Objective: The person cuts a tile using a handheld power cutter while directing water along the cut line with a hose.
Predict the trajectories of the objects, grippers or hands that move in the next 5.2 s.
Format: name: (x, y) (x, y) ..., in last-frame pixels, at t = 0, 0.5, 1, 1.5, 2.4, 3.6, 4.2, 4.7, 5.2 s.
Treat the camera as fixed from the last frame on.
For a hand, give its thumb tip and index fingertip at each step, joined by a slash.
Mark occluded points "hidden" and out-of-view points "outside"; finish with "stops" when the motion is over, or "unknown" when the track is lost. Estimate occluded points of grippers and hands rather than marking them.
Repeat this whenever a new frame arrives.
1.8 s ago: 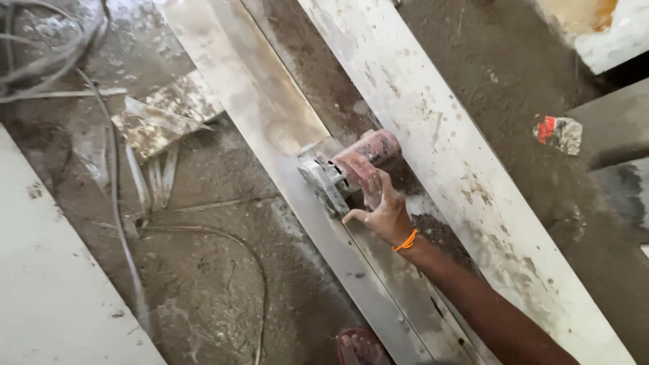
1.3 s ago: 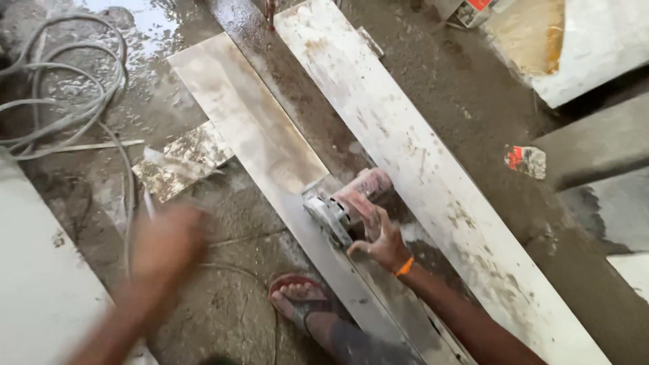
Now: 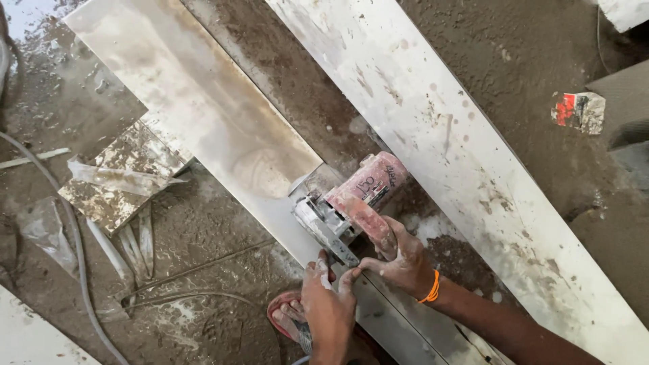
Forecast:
pink handheld power tile cutter: (350, 203) (348, 200) (346, 197) (345, 195) (340, 192) (334, 186) (333, 183) (330, 180) (328, 178)
thin translucent water hose: (75, 228) (78, 223) (78, 219) (81, 214) (82, 217) stops
left hand: (352, 269)/(322, 252) (352, 263)/(321, 251) (349, 262)/(318, 244) (347, 257)/(317, 242) (340, 254)/(314, 240) (332, 248)/(305, 241) (329, 244)/(303, 234) (324, 242)/(301, 228) (326, 238)/(301, 237)
right hand: (361, 262)/(379, 216) (360, 259)/(378, 212) (356, 256)/(377, 210) (354, 252)/(374, 205) (348, 247)/(369, 201) (343, 240)/(364, 192) (341, 236)/(359, 187) (337, 232)/(357, 184) (334, 232)/(353, 182)

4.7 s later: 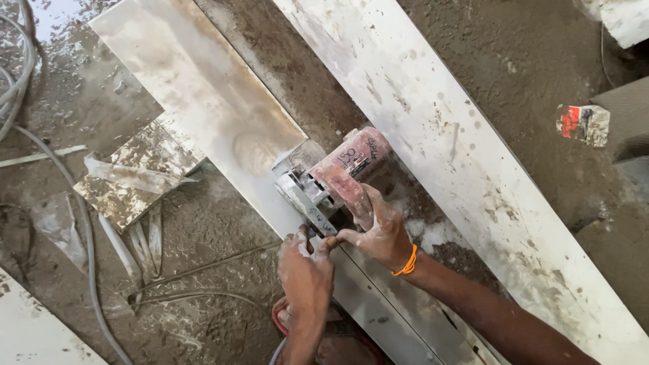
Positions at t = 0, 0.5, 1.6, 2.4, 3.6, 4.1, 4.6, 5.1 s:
pink handheld power tile cutter: (332, 179) (330, 177) (325, 173) (322, 170) (318, 165) (315, 161) stops
thin translucent water hose: (87, 218) (87, 219) (89, 228) (90, 231) (93, 236) stops
left hand: (326, 242)/(302, 228) (327, 238)/(303, 237) (322, 235)/(295, 223) (318, 228)/(292, 219) (313, 225)/(288, 214) (311, 221)/(285, 211) (310, 218)/(283, 209) (307, 217)/(284, 207)
right hand: (339, 232)/(358, 183) (336, 232)/(355, 182) (334, 228)/(350, 177) (328, 223)/(345, 172) (323, 218)/(341, 165) (318, 216)/(339, 164) (321, 213)/(340, 161) (317, 205)/(329, 175)

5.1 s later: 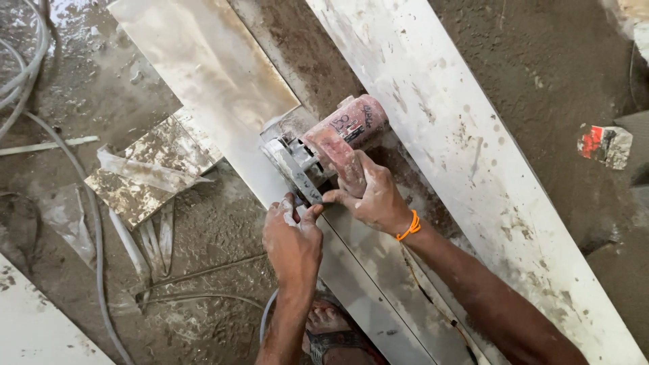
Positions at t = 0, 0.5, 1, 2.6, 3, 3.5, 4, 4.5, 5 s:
pink handheld power tile cutter: (323, 146) (341, 162) (474, 208) (381, 185) (380, 163) (355, 160) (350, 156) (357, 155) (339, 133)
thin translucent water hose: (96, 209) (97, 215) (106, 207) outside outside (87, 91) (106, 131) (121, 133) (151, 158)
left hand: (313, 207)/(290, 195) (311, 236)/(286, 229) (331, 272)/(332, 270) outside/(8, 252) (113, 185)/(130, 176) (204, 198)/(200, 178) (241, 246)/(240, 232) (257, 247)/(251, 239) (315, 266)/(311, 257)
right hand: (325, 195)/(340, 166) (350, 188)/(353, 143) (490, 234)/(502, 181) (397, 208)/(399, 154) (403, 193)/(410, 154) (371, 189)/(381, 162) (367, 186)/(373, 162) (373, 190)/(401, 166) (351, 160)/(362, 131)

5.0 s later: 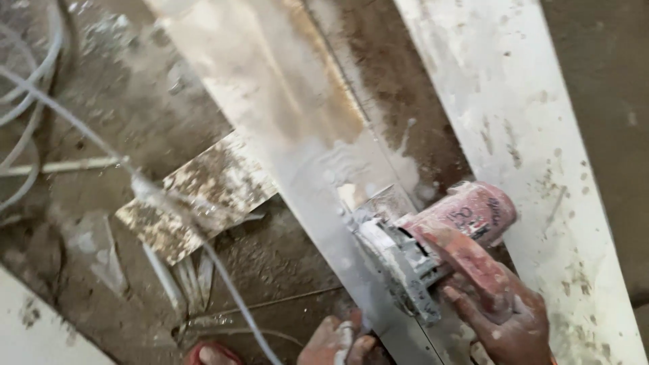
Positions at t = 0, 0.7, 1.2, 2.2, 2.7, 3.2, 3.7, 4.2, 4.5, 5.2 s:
pink handheld power tile cutter: (431, 243) (438, 248) (437, 243) (418, 245) (409, 235) (401, 225) (394, 220) (392, 216) (391, 215) (387, 211)
thin translucent water hose: (167, 203) (193, 211) (180, 216) (185, 227) (185, 224) (180, 222) stops
left hand: (358, 359)/(351, 342) (388, 337)/(384, 317) (391, 320)/(386, 303) (403, 330)/(368, 296) (402, 319)/(355, 277) (389, 310)/(347, 272) (380, 302)/(340, 264) (380, 300)/(338, 264) (377, 296)/(337, 265) (374, 298)/(336, 262)
right hand: (451, 293)/(460, 248) (457, 293)/(471, 250) (458, 298)/(473, 272) (435, 305)/(449, 291) (425, 295)/(466, 274) (417, 288)/(460, 269) (407, 285)/(450, 260) (405, 276)/(423, 260) (403, 274)/(421, 258) (397, 273)/(419, 254)

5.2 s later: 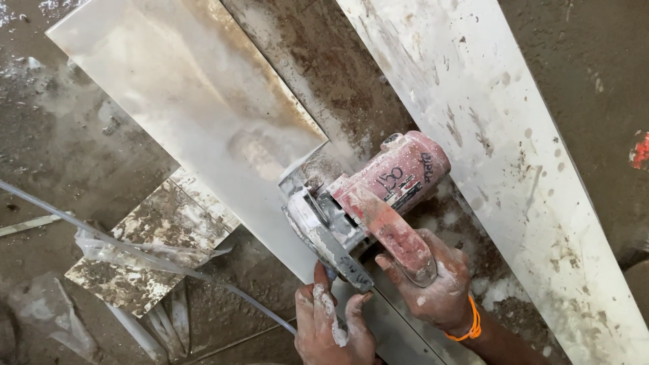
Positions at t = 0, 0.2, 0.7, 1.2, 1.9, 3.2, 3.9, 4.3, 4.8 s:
pink handheld power tile cutter: (360, 203) (358, 201) (356, 198) (355, 194) (353, 188) (346, 179) (344, 174) (343, 171) (341, 168)
left hand: (362, 293)/(318, 263) (359, 292)/(315, 261) (354, 290)/(312, 260) (349, 291)/(309, 255) (344, 285)/(308, 251) (338, 274)/(299, 242) (333, 271)/(296, 238) (334, 265)/(293, 236) (333, 262)/(291, 232)
right hand: (381, 263)/(398, 239) (381, 265)/(417, 236) (378, 258)/(394, 234) (375, 253)/(386, 227) (371, 246)/(387, 222) (362, 233)/(373, 210) (358, 227)/(372, 211) (356, 225)/(369, 204) (355, 220)/(367, 198)

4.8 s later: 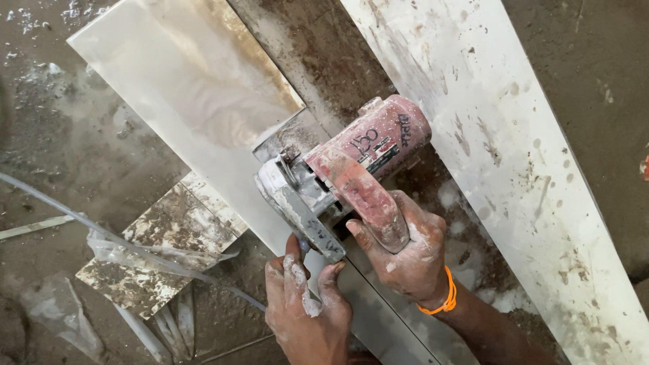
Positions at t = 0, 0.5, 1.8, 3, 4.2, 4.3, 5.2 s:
pink handheld power tile cutter: (338, 171) (336, 169) (331, 166) (326, 160) (307, 171) (304, 168) (297, 161)
thin translucent water hose: (140, 250) (139, 251) (131, 252) (121, 253) outside outside outside
left hand: (333, 265)/(291, 236) (328, 263)/(290, 233) (323, 259)/(284, 230) (321, 251)/(279, 222) (299, 266)/(258, 242) (298, 266)/(258, 242) (288, 257)/(248, 230)
right hand: (352, 222)/(364, 201) (349, 221)/(360, 198) (343, 215)/(356, 196) (338, 209)/(353, 195) (309, 215)/(332, 212) (309, 211)/(331, 208) (308, 204)/(312, 190)

